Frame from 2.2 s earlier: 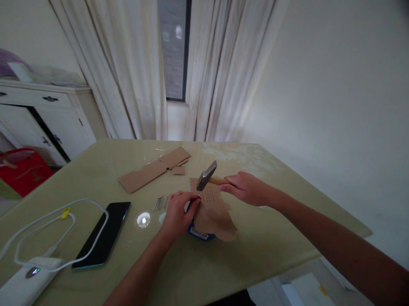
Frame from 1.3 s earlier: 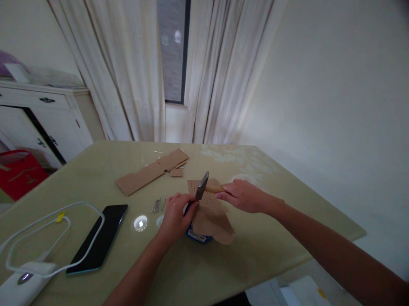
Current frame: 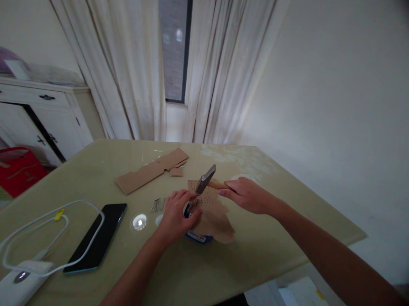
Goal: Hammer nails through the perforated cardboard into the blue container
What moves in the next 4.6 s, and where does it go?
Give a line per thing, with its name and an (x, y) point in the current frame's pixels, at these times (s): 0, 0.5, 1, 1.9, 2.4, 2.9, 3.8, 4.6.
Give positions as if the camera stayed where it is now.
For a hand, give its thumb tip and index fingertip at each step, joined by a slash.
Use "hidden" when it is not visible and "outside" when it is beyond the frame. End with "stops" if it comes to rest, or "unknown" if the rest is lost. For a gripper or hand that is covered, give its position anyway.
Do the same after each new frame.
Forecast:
hammer with wooden handle: (217, 185) (216, 179) (216, 184) (214, 191) (214, 190) (213, 193) stops
left hand: (198, 207)/(198, 199) (203, 217)/(199, 195) (203, 229)/(200, 196) stops

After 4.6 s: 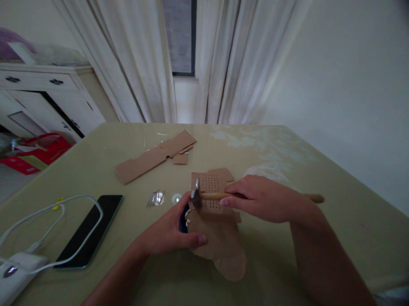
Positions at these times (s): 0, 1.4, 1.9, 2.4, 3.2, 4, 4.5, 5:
hammer with wooden handle: (217, 196) (296, 167) (298, 173) (296, 169) (294, 170) (290, 169) (249, 164) (240, 189)
small metal nail: hidden hidden hidden (171, 191) (196, 200) (201, 204) stops
left hand: (202, 240)/(203, 194) (174, 188)/(171, 180) (161, 196)/(157, 200) (164, 194)/(165, 196) (193, 200)/(194, 199) (198, 205)/(200, 204) (199, 206)/(202, 204) (200, 204)/(204, 202)
right hand: (221, 201)/(236, 209) (288, 170)/(274, 184) (291, 175)/(274, 184) (288, 173)/(272, 183) (287, 174)/(271, 183) (284, 174)/(269, 184) (251, 169)/(247, 183) (253, 204)/(267, 222)

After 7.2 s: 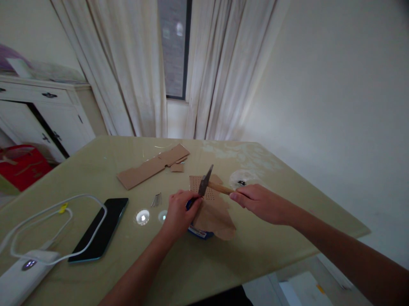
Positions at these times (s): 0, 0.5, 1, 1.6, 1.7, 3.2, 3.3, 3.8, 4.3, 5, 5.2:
hammer with wooden handle: (220, 189) (221, 189) (222, 189) (222, 190) (222, 189) (225, 182) (225, 182) (225, 182) (223, 187) (226, 183) (221, 193)
left hand: (199, 199)/(202, 199) (199, 199)/(203, 199) (201, 203)/(202, 195) (203, 207)/(201, 192) (203, 206)/(201, 192) (202, 208)/(201, 194) (202, 207)/(201, 194) (202, 200)/(205, 198) stops

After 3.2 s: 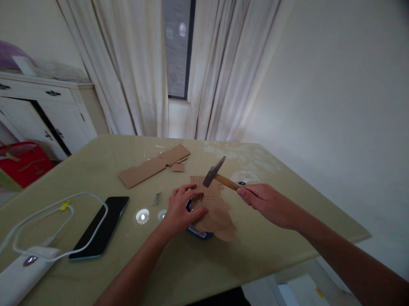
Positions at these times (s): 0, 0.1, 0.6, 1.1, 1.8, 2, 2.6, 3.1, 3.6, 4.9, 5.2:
hammer with wooden handle: (226, 182) (227, 182) (226, 182) (224, 188) (227, 183) (222, 193) (225, 192) (223, 193) (220, 199) (250, 166) (246, 166)
blue container: (200, 233) (200, 233) (200, 233) (200, 233) (200, 233) (200, 233) (200, 233) (200, 233) (200, 233) (200, 233) (194, 215)
left hand: (203, 208)/(202, 194) (202, 207)/(202, 194) (203, 200)/(205, 198) (202, 200)/(204, 199) (202, 199)/(205, 200) (201, 201)/(204, 201) (205, 209)/(205, 197) (206, 209)/(205, 197) (206, 210)/(205, 198) (198, 193)/(195, 189) (201, 199)/(198, 194)
right hand: (235, 188)/(250, 205) (235, 189)/(251, 206) (234, 190)/(249, 206) (233, 192)/(247, 209) (235, 191)/(248, 208) (232, 198)/(244, 215) (234, 197)/(246, 213) (232, 199)/(242, 216) (229, 204)/(237, 220) (245, 172)/(240, 185) (243, 172)/(239, 185)

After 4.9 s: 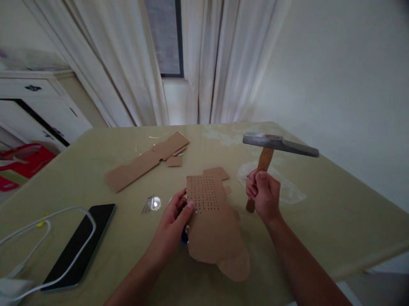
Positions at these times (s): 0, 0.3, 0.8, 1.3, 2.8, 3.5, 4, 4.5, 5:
hammer with wooden handle: (265, 160) (260, 158) stops
perforated cardboard: (213, 224) (213, 224) (208, 225) (206, 216) (199, 205) (201, 207) (203, 213) (204, 218) (204, 218)
left hand: (194, 200)/(192, 189) (198, 206)/(197, 196) (195, 205)/(192, 196) (191, 200)/(186, 192) (186, 195)/(186, 194) (188, 196)/(186, 192) (186, 195)/(186, 195) (184, 200)/(185, 192) (152, 194)/(146, 199)

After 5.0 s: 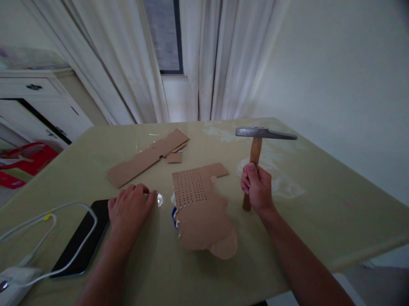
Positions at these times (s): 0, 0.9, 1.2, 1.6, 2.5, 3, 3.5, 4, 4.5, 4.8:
hammer with wooden handle: (256, 151) (254, 152) (254, 151) (286, 161) (274, 159) (272, 157) (269, 158) stops
small metal nail: hidden (159, 187) (147, 175) (151, 178) (191, 201) stops
left hand: (152, 190)/(147, 195) (159, 187)/(160, 188) (149, 176)/(148, 172) (153, 177)/(148, 170) (185, 197)/(190, 198) stops
right hand: (249, 163)/(247, 177) (248, 163)/(246, 178) (248, 163)/(247, 178) (271, 170)/(256, 182) (263, 166)/(252, 181) (261, 165)/(251, 180) stops

